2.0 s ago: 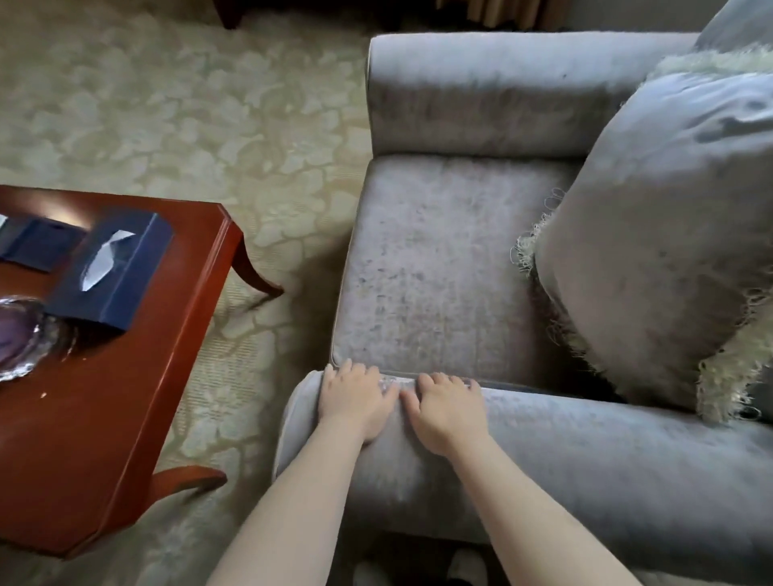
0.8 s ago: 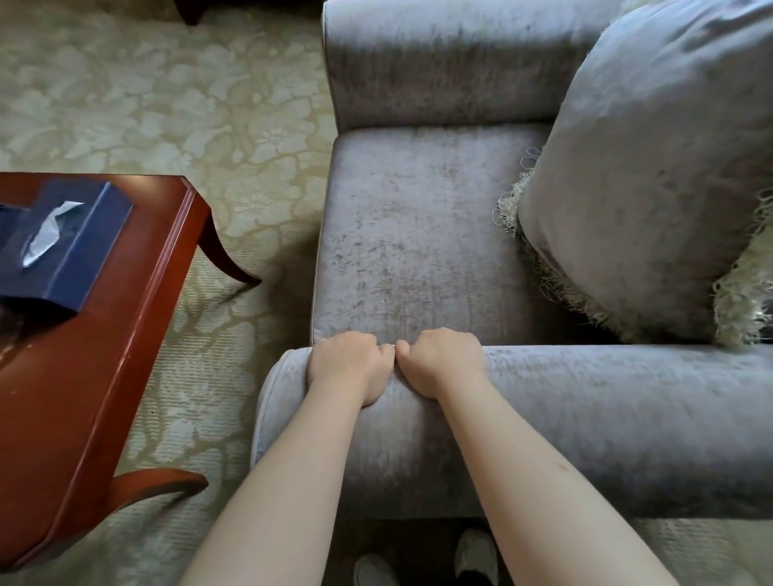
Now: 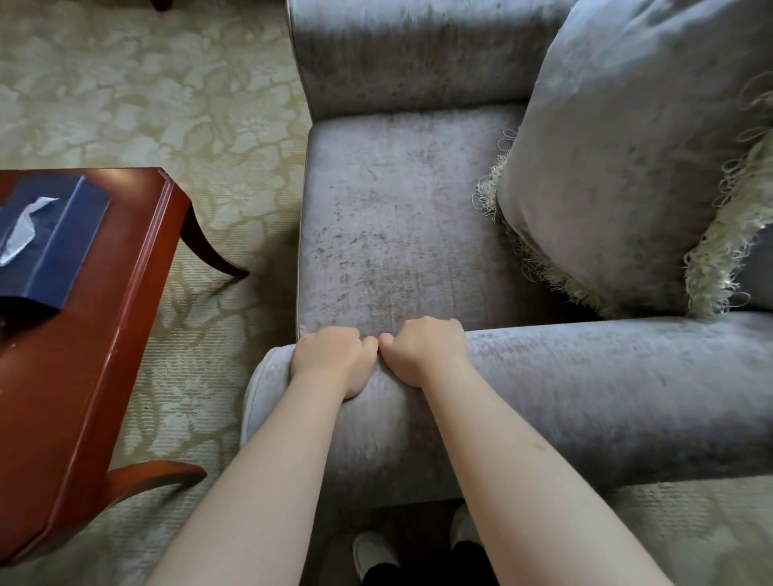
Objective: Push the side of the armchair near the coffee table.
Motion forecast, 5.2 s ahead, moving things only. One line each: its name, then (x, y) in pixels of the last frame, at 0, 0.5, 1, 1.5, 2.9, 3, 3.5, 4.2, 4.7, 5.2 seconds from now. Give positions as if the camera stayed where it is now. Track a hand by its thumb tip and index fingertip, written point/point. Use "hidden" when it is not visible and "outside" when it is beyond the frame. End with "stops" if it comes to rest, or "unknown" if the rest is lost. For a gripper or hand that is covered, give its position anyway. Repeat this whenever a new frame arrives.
gray velvet armchair: (454, 239) (501, 225) (540, 228) (561, 247) (550, 261) (546, 256) (490, 256) (441, 268) (446, 295) (440, 275)
left hand: (364, 332)/(352, 349) (420, 330)/(380, 320) (685, 308)/(642, 323) (677, 312)/(639, 320) (688, 351)/(655, 360) (691, 347)/(657, 355) (437, 344)/(405, 336) (338, 344)/(323, 350) (335, 372)/(324, 377) (341, 365)/(326, 376)
right hand: (388, 328)/(405, 346) (475, 319)/(483, 321) (695, 311)/(683, 318) (696, 311)/(685, 313) (714, 351)/(704, 358) (715, 346)/(707, 358) (576, 353)/(574, 344) (355, 340)/(370, 354) (359, 365)/(375, 382) (359, 359)/(372, 376)

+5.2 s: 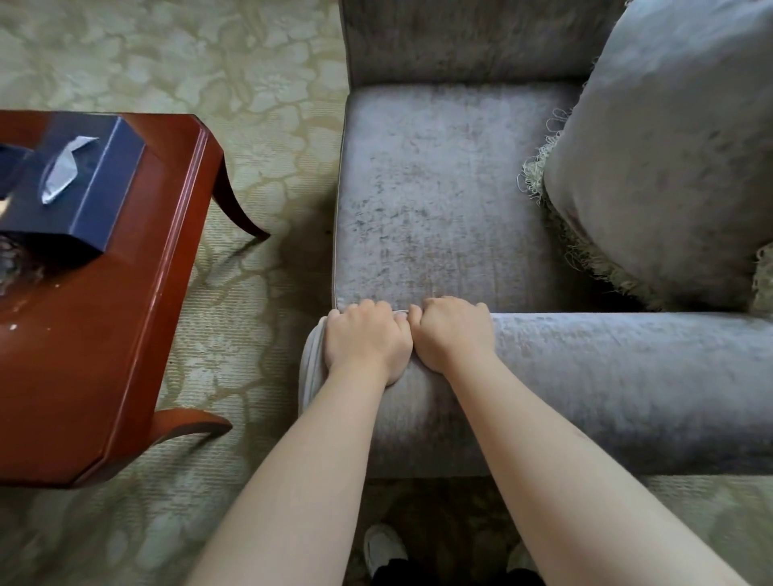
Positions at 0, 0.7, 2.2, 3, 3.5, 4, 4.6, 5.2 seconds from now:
gray velvet armchair: (502, 220) (504, 251) (625, 242) (624, 238) (634, 255) (621, 246) (564, 249) (510, 255)
left hand: (399, 306)/(379, 319) (401, 341)/(381, 351) (767, 313)/(718, 326) (746, 324)/(707, 334) (749, 326)/(706, 328) (756, 352)/(722, 359) (639, 358)/(597, 359) (355, 344)/(348, 346)
right hand: (417, 301)/(425, 321) (421, 334)/(433, 353) outside/(755, 325) outside/(749, 322) outside/(760, 324) outside (768, 360)/outside (377, 342)/(388, 351)

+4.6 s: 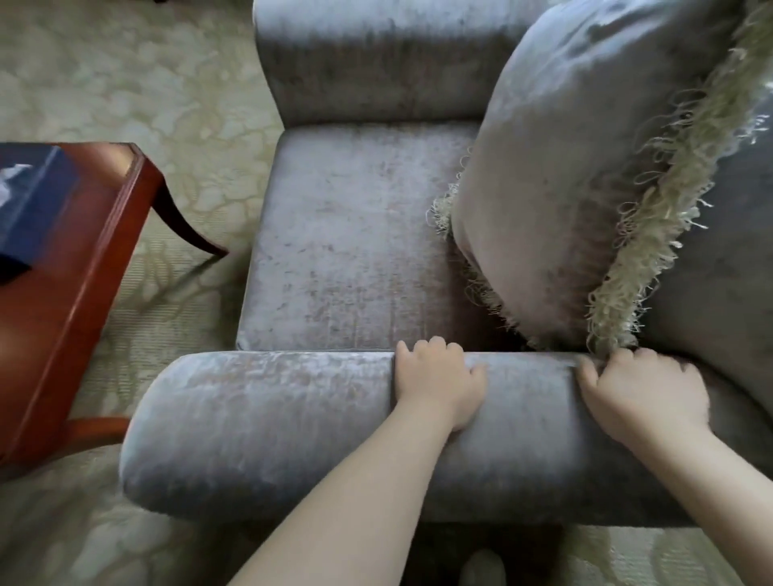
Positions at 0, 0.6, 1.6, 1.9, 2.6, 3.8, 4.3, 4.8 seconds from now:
gray velvet armchair: (413, 256) (351, 262) (346, 270) (349, 284) (387, 281) (468, 275) (465, 281) (465, 282)
left hand: (471, 357)/(448, 360) (210, 345)/(217, 349) (215, 359)/(218, 374) (216, 362)/(217, 373) (220, 385)/(224, 386) (604, 362)/(577, 374) (600, 385)/(572, 392) (598, 380)/(570, 386)
right hand: (586, 357)/(620, 374) (232, 344)/(258, 354) (232, 355)/(259, 373) (232, 359)/(259, 371) (246, 391)/(272, 386) (622, 359)/(615, 364) (623, 379)/(616, 378) (619, 374)/(608, 377)

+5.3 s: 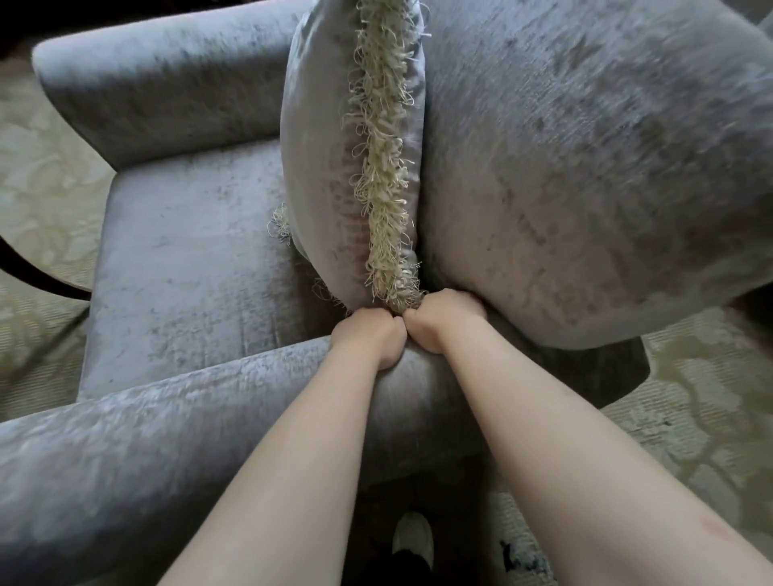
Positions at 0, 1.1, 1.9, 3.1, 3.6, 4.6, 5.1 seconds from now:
gray velvet armchair: (263, 268) (211, 264) (139, 292) (135, 309) (142, 290) (254, 269) (276, 273)
left hand: (390, 313)/(385, 319) (286, 343)/(275, 347) (28, 403)/(46, 417) (28, 426)/(45, 439) (29, 440)/(36, 459) (434, 324)/(427, 330) (418, 322)/(416, 332)
right hand: (409, 303)/(421, 306) (406, 310)/(414, 305) (50, 400)/(97, 405) (56, 420)/(99, 428) (52, 432)/(92, 440) (443, 324)/(448, 322) (436, 315)/(441, 325)

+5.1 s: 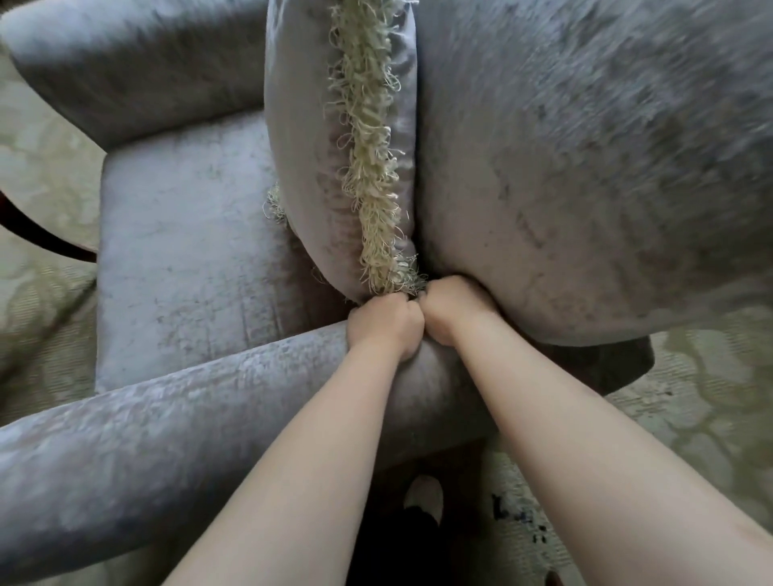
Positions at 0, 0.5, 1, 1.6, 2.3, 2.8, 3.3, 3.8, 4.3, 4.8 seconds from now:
gray velvet armchair: (261, 249) (258, 265) (257, 262) (258, 286) (233, 265) (162, 283) (139, 300) (134, 313) (122, 303) (131, 317)
left hand: (404, 300)/(404, 308) (405, 336)/(405, 346) (413, 324)/(403, 336) (398, 339)/(398, 342) (415, 345)/(403, 358) (107, 387)/(105, 383) (29, 413)/(26, 423) (30, 432)/(34, 441) (31, 426)/(28, 439) (29, 432)/(29, 438)
right hand: (423, 292)/(430, 301) (423, 329)/(428, 330) (416, 319)/(418, 320) (422, 332)/(430, 333) (426, 341)/(435, 349) (135, 376)/(156, 376) (63, 402)/(102, 407) (44, 428)/(106, 428) (50, 424)/(83, 438) (50, 428)/(91, 435)

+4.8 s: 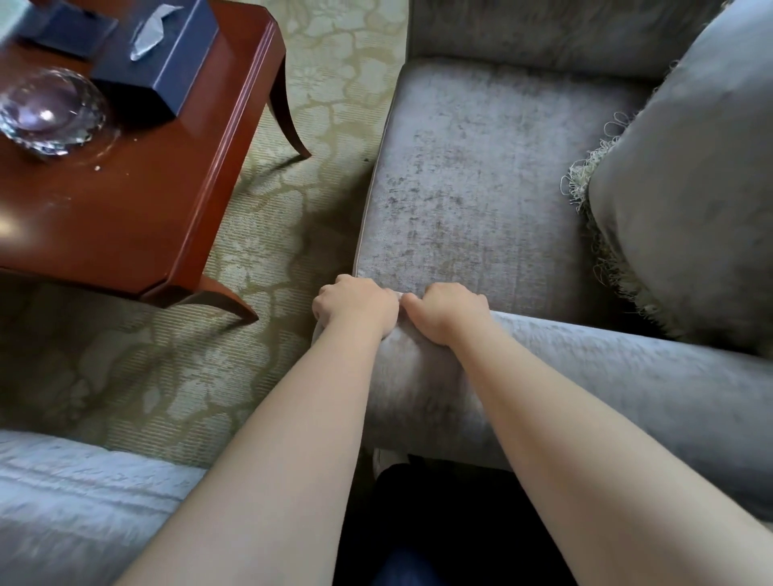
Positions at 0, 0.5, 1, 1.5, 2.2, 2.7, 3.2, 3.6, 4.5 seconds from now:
gray velvet armchair: (539, 220) (547, 226) (568, 219) (622, 224) (657, 237) (657, 259) (645, 246) (652, 261) (629, 242)
left hand: (382, 286)/(353, 290) (378, 308)/(356, 312) (380, 308)/(356, 313) (739, 352)/(689, 346) (766, 373)/(727, 367) (764, 394)/(728, 391) (749, 383)/(715, 382) (755, 384)/(718, 383) (767, 390)/(724, 396)
right hand: (410, 290)/(424, 311) (413, 314)/(426, 335) (427, 311)/(437, 319) outside outside/(756, 357) outside/(760, 392) outside/(748, 386) outside/(756, 389) (772, 387)/(753, 391)

